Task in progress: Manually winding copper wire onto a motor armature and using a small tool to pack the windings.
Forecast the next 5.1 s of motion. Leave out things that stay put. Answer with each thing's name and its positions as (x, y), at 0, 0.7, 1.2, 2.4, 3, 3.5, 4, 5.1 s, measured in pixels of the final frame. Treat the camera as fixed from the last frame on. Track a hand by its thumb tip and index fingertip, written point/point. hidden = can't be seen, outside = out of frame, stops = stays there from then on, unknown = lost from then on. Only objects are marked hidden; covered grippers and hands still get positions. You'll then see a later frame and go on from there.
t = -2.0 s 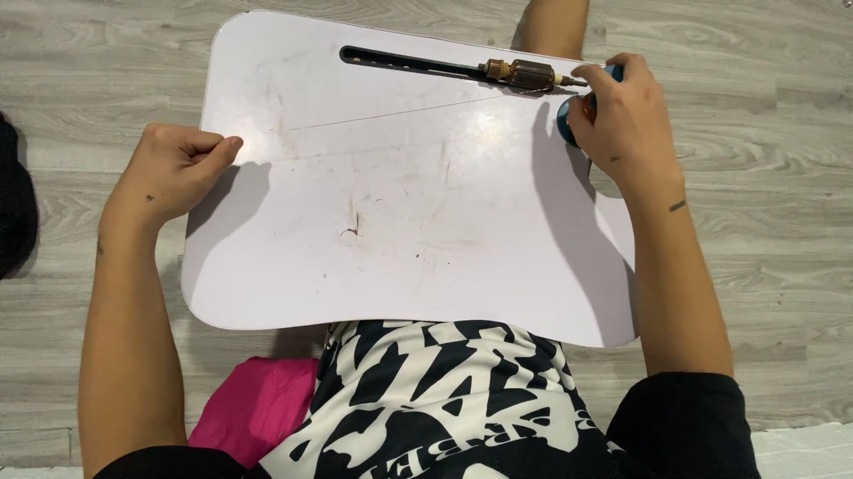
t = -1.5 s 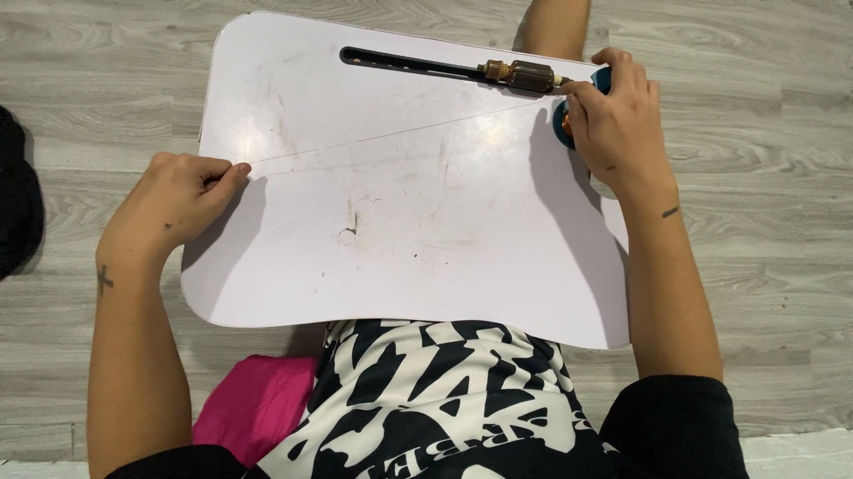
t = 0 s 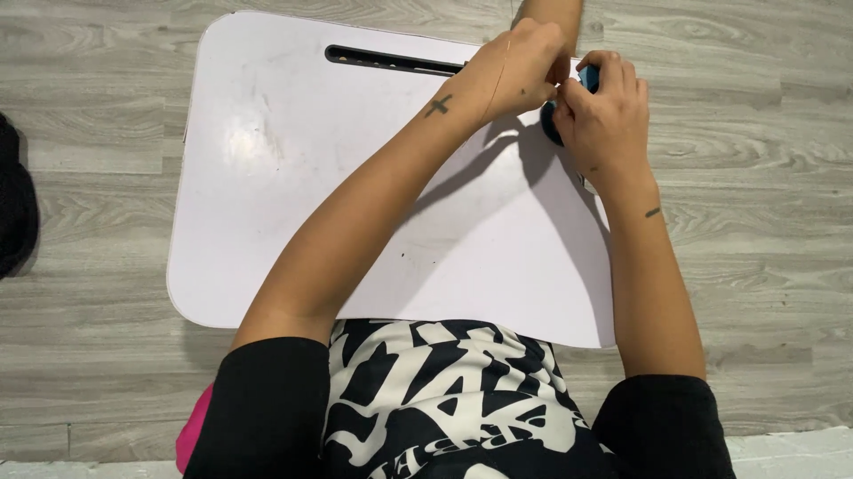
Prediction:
blue spool of copper wire: (570, 104) (569, 104) (569, 105) (574, 104) (585, 100) (584, 100) (584, 104) (596, 102)
thin copper wire strand: (503, 69) (501, 67) (470, 69) (410, 114) (378, 114) (340, 84) (355, 111) (449, 144)
left hand: (542, 90)/(553, 85) (541, 94)/(560, 63) (520, 97)/(528, 67) (270, 144)/(245, 108) (178, 159)/(141, 123) (154, 124)/(93, 87) (150, 185)/(113, 154) (301, 140)/(300, 121)
right hand: (563, 90)/(569, 96) (562, 88)/(567, 95) (564, 89)/(570, 100) (573, 90)/(577, 102) (585, 84)/(583, 92) (585, 80)/(585, 89) (594, 105)/(587, 36) (362, 198)/(353, 180)

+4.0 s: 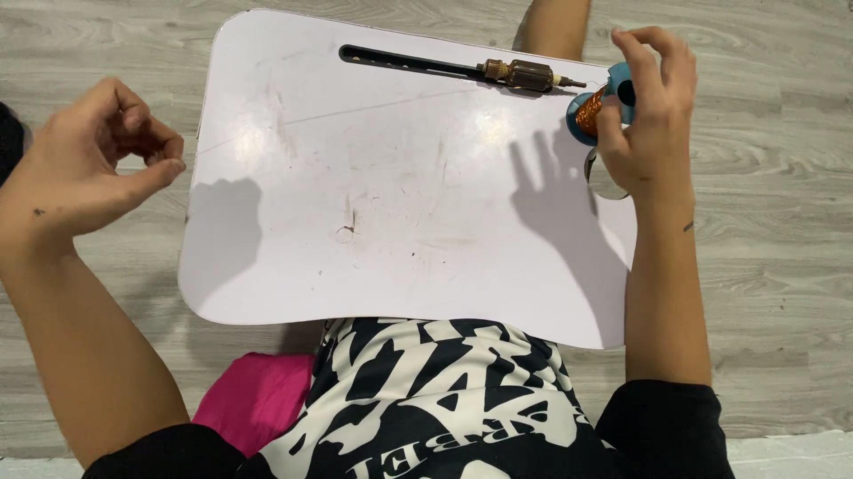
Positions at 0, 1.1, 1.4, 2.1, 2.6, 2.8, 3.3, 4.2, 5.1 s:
motor armature: (529, 76) (529, 76) (529, 76) (475, 52) (409, 83) (404, 113) (422, 126) (434, 133) (440, 137)
thin copper wire strand: (373, 106) (466, 141) (478, 137) (512, 109) (445, 136) (454, 129) (452, 123) (505, 91) (512, 92)
left hand: (169, 175)/(135, 142) (320, 134)/(320, 115) (484, 77)/(503, 32) (445, 53)/(450, 32) (372, 58)/(389, 44) (390, 66)/(420, 80) (401, 107)/(440, 82) (425, 115)/(451, 92) (439, 125)/(454, 93)
right hand: (614, 105)/(611, 37) (380, 193)/(371, 175) (406, 198)/(403, 204) (455, 163)/(454, 164) (465, 137)/(462, 132) (475, 128)/(470, 124) (467, 131)/(458, 127) (462, 133)/(458, 130) (458, 134)/(454, 133)

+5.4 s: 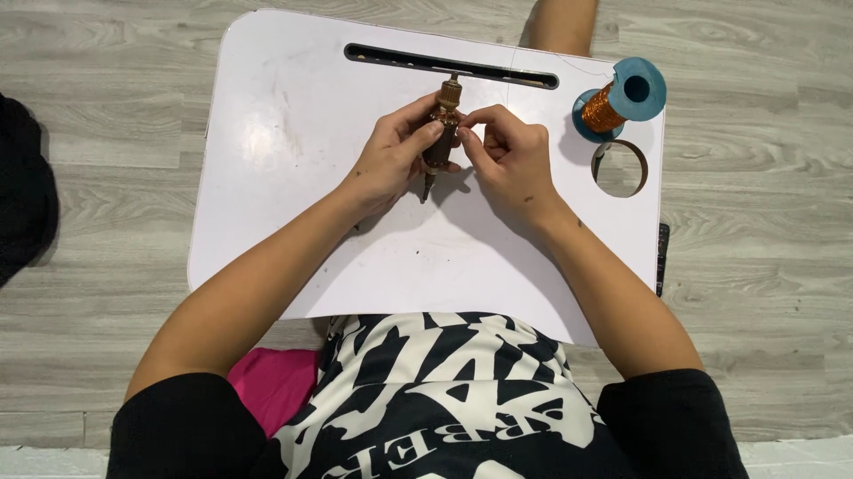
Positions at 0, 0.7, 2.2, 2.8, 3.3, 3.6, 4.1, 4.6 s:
left hand: (439, 122)/(452, 88) (439, 127)/(456, 94) (435, 117)/(453, 96) (434, 116)/(450, 98) (429, 108)/(444, 89) (428, 109)/(443, 90) (431, 112)/(446, 89) (429, 117)/(451, 86)
right hand: (461, 128)/(461, 130) (464, 128)/(461, 129) (467, 123)/(466, 123) (465, 121)/(463, 124) (457, 134)/(458, 135) (456, 137)/(457, 136) (461, 149)/(456, 140) (467, 138)/(467, 130)

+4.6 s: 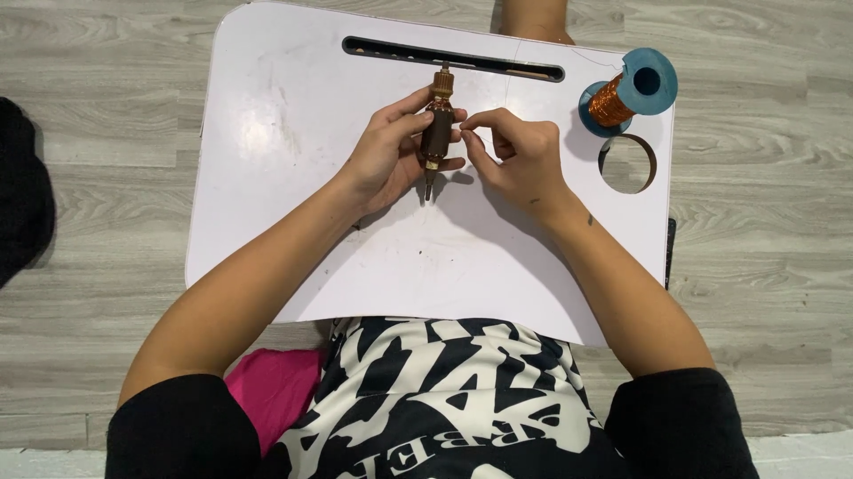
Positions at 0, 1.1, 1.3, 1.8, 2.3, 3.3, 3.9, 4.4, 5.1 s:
motor armature: (437, 133) (448, 142) (447, 143) (446, 143) (450, 147) (454, 151) (454, 156) (452, 160) (447, 163)
thin copper wire strand: (513, 89) (502, 86) (502, 87) (497, 86) (497, 87) (494, 86) stops
left hand: (429, 116)/(451, 84) (449, 128)/(461, 88) (448, 129)/(460, 91) (446, 128)/(461, 91) (447, 132)/(459, 93) (448, 143)/(465, 92) (451, 152)/(465, 111) (447, 155)/(468, 100) (442, 153)/(470, 102)
right hand: (467, 137)/(467, 129) (466, 139)/(469, 129) (464, 140)/(467, 130) (464, 139)/(467, 128) (467, 140)/(475, 132) (470, 139)/(475, 135) (469, 147)/(472, 134) (469, 149)/(471, 138) (468, 157)/(449, 136)

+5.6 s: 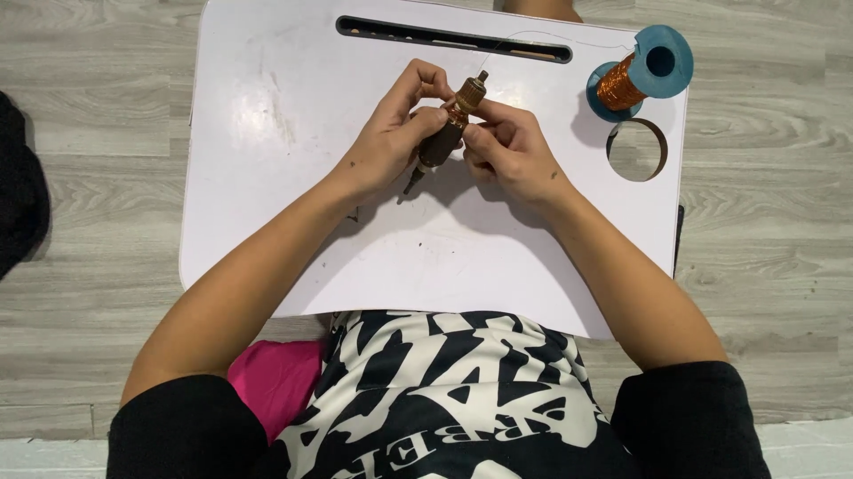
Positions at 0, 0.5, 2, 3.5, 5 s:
motor armature: (444, 137) (454, 121) (452, 92) (464, 108) (450, 108)
thin copper wire strand: (489, 59) (490, 60) (477, 105) (480, 117) (477, 120)
left hand: (440, 116)/(448, 91) (451, 116)/(445, 102) (441, 117)/(450, 69) (446, 119)/(465, 81) (444, 135)/(458, 80)
right hand: (464, 130)/(444, 116) (466, 125)/(449, 101) (473, 121)/(481, 93) (471, 127)/(488, 125) (472, 132)/(489, 125)

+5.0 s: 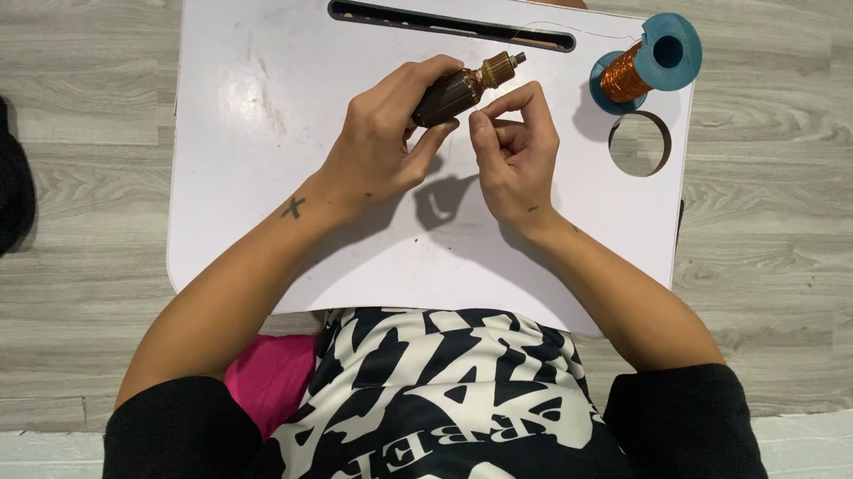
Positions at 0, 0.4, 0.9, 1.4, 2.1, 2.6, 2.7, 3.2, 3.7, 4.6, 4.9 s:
motor armature: (450, 96) (450, 98) (455, 98) (452, 102) (439, 118) (435, 121) (435, 121) (430, 121) (432, 119) (455, 88) (448, 88)
thin copper wire strand: (478, 108) (480, 111) (483, 108) (478, 107) (524, 55) (526, 53) (526, 55) (527, 60) (528, 56) stops
left hand: (443, 124)/(458, 65) (450, 127)/(462, 70) (450, 125)/(469, 75) (438, 115)/(472, 80) (421, 104)/(470, 109) (416, 101)/(461, 116) (417, 103)/(462, 115) (414, 97)/(457, 118) (418, 94)/(459, 113) (433, 77)/(454, 66) (458, 100)/(458, 59)
right hand: (473, 121)/(491, 114) (478, 122)/(493, 118) (481, 122)/(497, 113) (478, 119)/(493, 112) (474, 119)/(481, 111) (474, 128)/(465, 85) (466, 123)/(449, 84) (469, 128)/(454, 85) (466, 127)/(457, 86) (484, 99)/(472, 74) (476, 98)/(469, 78)

